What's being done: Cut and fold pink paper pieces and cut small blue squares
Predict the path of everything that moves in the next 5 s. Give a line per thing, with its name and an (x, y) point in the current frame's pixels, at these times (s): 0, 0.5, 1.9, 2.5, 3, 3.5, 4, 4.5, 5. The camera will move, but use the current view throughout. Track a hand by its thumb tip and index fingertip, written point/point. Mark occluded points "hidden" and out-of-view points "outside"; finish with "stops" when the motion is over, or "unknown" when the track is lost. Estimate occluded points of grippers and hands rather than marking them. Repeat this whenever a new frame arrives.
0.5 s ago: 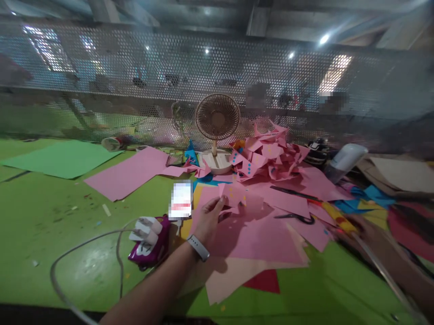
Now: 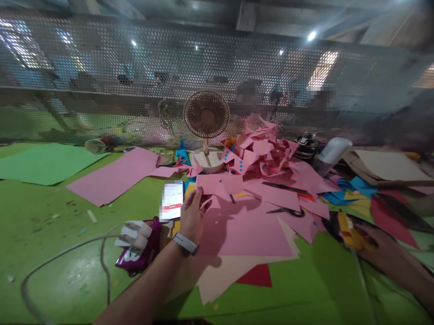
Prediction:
folded pink paper piece: (218, 186) (216, 183) (210, 190) (214, 188) stops
left hand: (202, 190)/(203, 191) (200, 187)/(200, 189) (204, 194)/(207, 197) (209, 193)/(211, 197) stops
right hand: (353, 246)/(349, 227) (292, 208)/(290, 210) (234, 207)/(237, 210) (220, 194)/(221, 197) (224, 192)/(222, 194) (223, 193)/(221, 192) (224, 195)/(222, 196) stops

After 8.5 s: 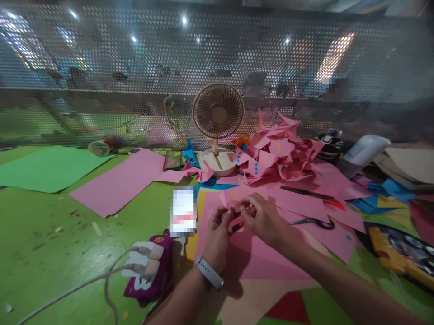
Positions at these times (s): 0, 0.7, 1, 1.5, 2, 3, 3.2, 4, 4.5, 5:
left hand: (234, 210)/(231, 211) (235, 210)/(230, 212) (234, 209)/(230, 211) (236, 211)/(231, 211) (239, 213)/(232, 209) (234, 211)/(231, 208) (235, 210)/(230, 206) (238, 212)/(227, 205) (238, 210)/(228, 202) (242, 213)/(237, 206)
right hand: (243, 207)/(240, 206) (245, 204)/(241, 203) (243, 206)/(239, 205) (243, 206)/(240, 206) (244, 207)/(242, 210) (252, 193)/(249, 182) (251, 194)/(246, 184) (249, 195)/(245, 184) (248, 196)/(243, 187) (247, 198)/(240, 190)

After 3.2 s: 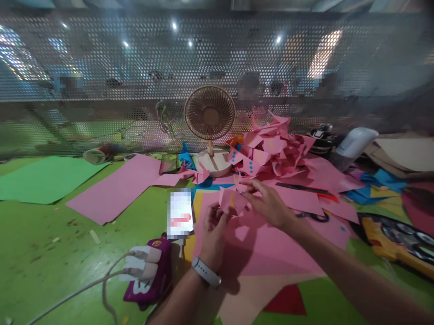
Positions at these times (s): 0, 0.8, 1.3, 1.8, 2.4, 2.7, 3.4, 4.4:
folded pink paper piece: (232, 200) (231, 200) (231, 200) (229, 204) (220, 205) (221, 204) (220, 206) (221, 202)
left hand: (229, 209)/(225, 206) (232, 211)/(222, 205) (232, 210)/(223, 202) (236, 212)/(232, 206) (223, 206)/(219, 203) (217, 203)/(218, 202) (235, 213)/(235, 212) (230, 208)/(229, 212)
right hand: (245, 193)/(239, 184) (243, 194)/(239, 184) (242, 195)/(237, 186) (240, 197)/(234, 189) (234, 207)/(228, 198) (244, 208)/(239, 200) (285, 206)/(275, 198) (278, 191)/(283, 199)

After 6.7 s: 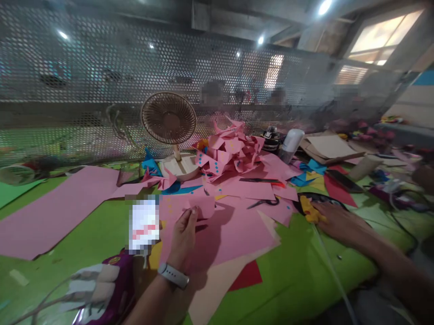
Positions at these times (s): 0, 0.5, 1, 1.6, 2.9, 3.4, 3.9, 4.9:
yellow hot glue gun: hidden (313, 214) (311, 190) (232, 207) hidden hidden (280, 209) (316, 216)
folded pink paper piece: (192, 206) (190, 208) (186, 210) (184, 209) (185, 208) (185, 209) (187, 211) (182, 207)
left hand: (200, 210)/(202, 215) (199, 210)/(199, 216) (196, 212)/(199, 217) (199, 212)/(201, 219) (204, 216)/(205, 219) (204, 216)/(204, 221) (200, 213)/(201, 217) (193, 210)/(193, 214)

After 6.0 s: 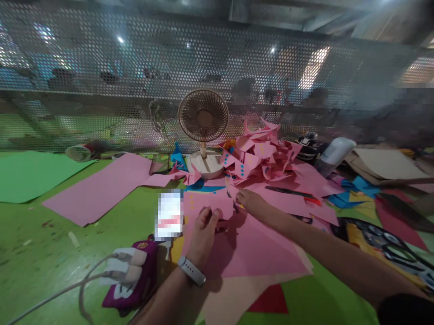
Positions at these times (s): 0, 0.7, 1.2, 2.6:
right hand: (238, 203)/(237, 205) (229, 212)/(231, 216) (228, 214)/(228, 217) (231, 222)/(229, 218)

